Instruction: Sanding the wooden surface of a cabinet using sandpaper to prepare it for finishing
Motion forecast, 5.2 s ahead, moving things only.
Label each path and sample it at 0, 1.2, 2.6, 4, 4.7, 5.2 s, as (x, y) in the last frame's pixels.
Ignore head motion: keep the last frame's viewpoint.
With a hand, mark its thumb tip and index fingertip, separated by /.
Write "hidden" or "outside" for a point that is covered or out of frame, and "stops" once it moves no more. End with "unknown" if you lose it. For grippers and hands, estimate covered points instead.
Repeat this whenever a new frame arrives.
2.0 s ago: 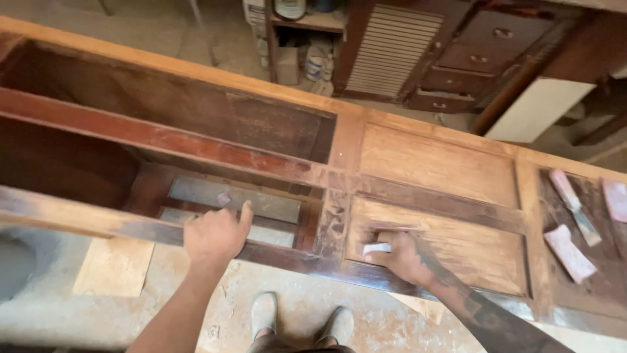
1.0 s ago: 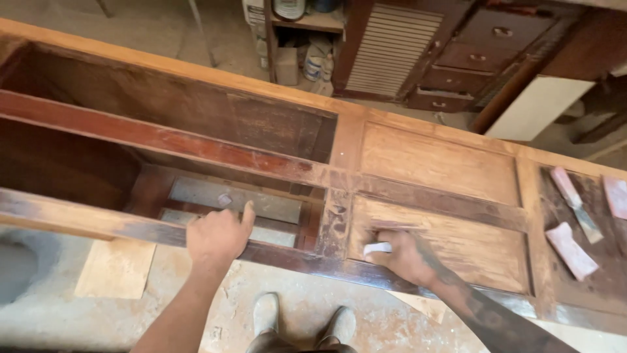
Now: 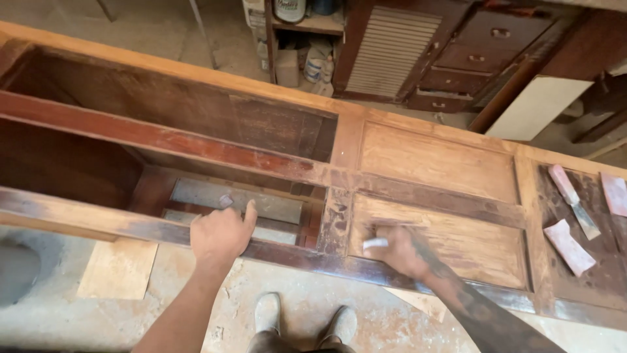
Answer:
folded white sandpaper: (375, 244) (369, 226) (410, 301) (465, 230) (398, 224) (417, 230)
left hand: (251, 205)/(237, 229) (252, 205)/(238, 229) (439, 285)/(438, 290) (491, 247)/(486, 226) (428, 235)/(419, 221) (449, 247)/(439, 229)
right hand: (363, 253)/(366, 243) (364, 240)/(365, 229) (399, 344)/(408, 292) (576, 261)/(603, 259) (575, 267)/(599, 266) (572, 267)/(592, 267)

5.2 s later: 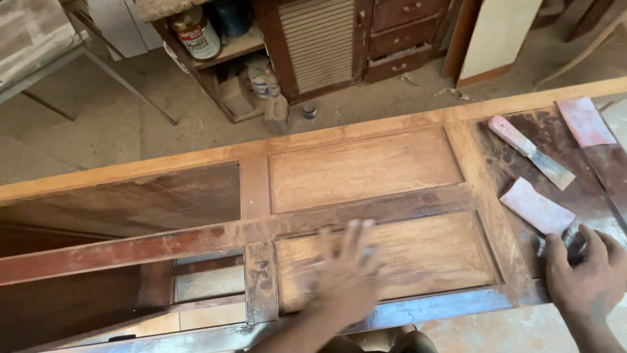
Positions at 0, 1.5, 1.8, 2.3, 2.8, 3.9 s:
folded white sandpaper: (353, 260) (336, 256) (407, 250) (416, 255) (324, 282) (383, 276)
left hand: (387, 272)/(381, 247) (371, 273)/(367, 246) (441, 264)/(441, 239) (456, 274)/(452, 248) (333, 313)/(351, 290) (399, 297)/(412, 281)

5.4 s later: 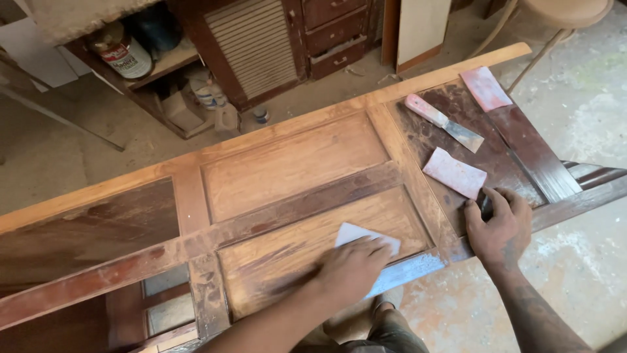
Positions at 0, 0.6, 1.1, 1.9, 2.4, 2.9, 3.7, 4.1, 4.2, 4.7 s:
folded white sandpaper: (365, 241) (305, 269) (299, 274) (357, 249) (353, 251) (365, 248) (293, 286) (270, 295) (270, 294) (258, 320)
left hand: (385, 260)/(390, 253) (309, 294)/(329, 277) (303, 303)/(321, 278) (366, 265)/(375, 253) (368, 271)/(376, 256) (379, 272)/(386, 259) (307, 301)/(317, 278) (274, 312)/(272, 293) (270, 313)/(270, 296) (245, 313)/(265, 299)

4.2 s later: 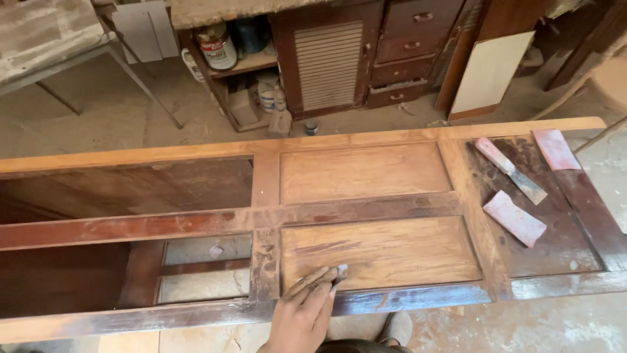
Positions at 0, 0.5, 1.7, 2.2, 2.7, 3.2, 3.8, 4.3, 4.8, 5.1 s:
folded white sandpaper: (333, 276) (318, 296) (399, 270) (383, 265) (322, 277) (316, 267) (361, 268) (310, 272) (367, 264) (338, 265)
left hand: (331, 292)/(334, 277) (310, 285)/(325, 279) (164, 270)/(159, 294) (163, 269)/(154, 301) (167, 276)/(159, 305) (166, 274)/(160, 306) (166, 275)/(157, 312) (165, 276)/(160, 306) stops

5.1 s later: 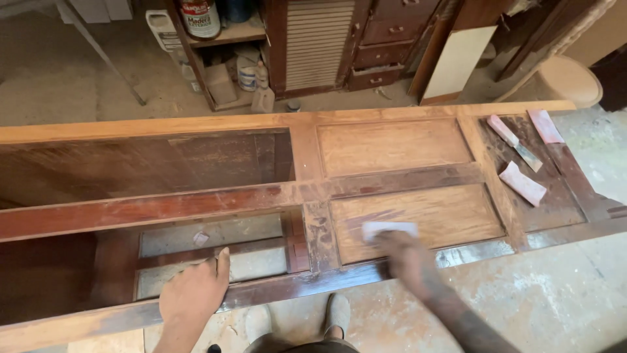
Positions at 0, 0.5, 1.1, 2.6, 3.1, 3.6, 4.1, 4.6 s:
folded white sandpaper: (389, 232) (411, 235) (401, 235) (416, 241) (417, 239) (373, 251) (391, 245) (427, 237)
right hand: (397, 257)/(369, 241) (398, 265)/(390, 248) (399, 267)/(380, 241) (417, 264)/(398, 250) (398, 250)/(394, 237) (366, 273)/(352, 266) (395, 273)/(370, 256) (429, 261)/(407, 243)

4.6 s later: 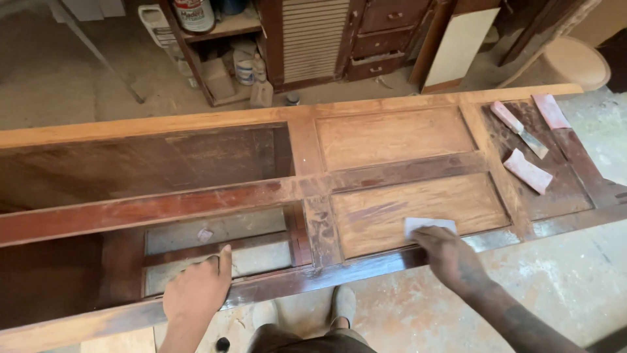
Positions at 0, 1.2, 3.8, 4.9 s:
folded white sandpaper: (430, 228) (437, 227) (492, 264) (377, 221)
left hand: (228, 249)/(221, 279) (229, 248)/(219, 284) (358, 247)/(366, 241) (241, 244)/(230, 267)
right hand: (433, 252)/(411, 234) (438, 252)/(419, 232) (498, 261)/(493, 247) (357, 238)/(347, 221)

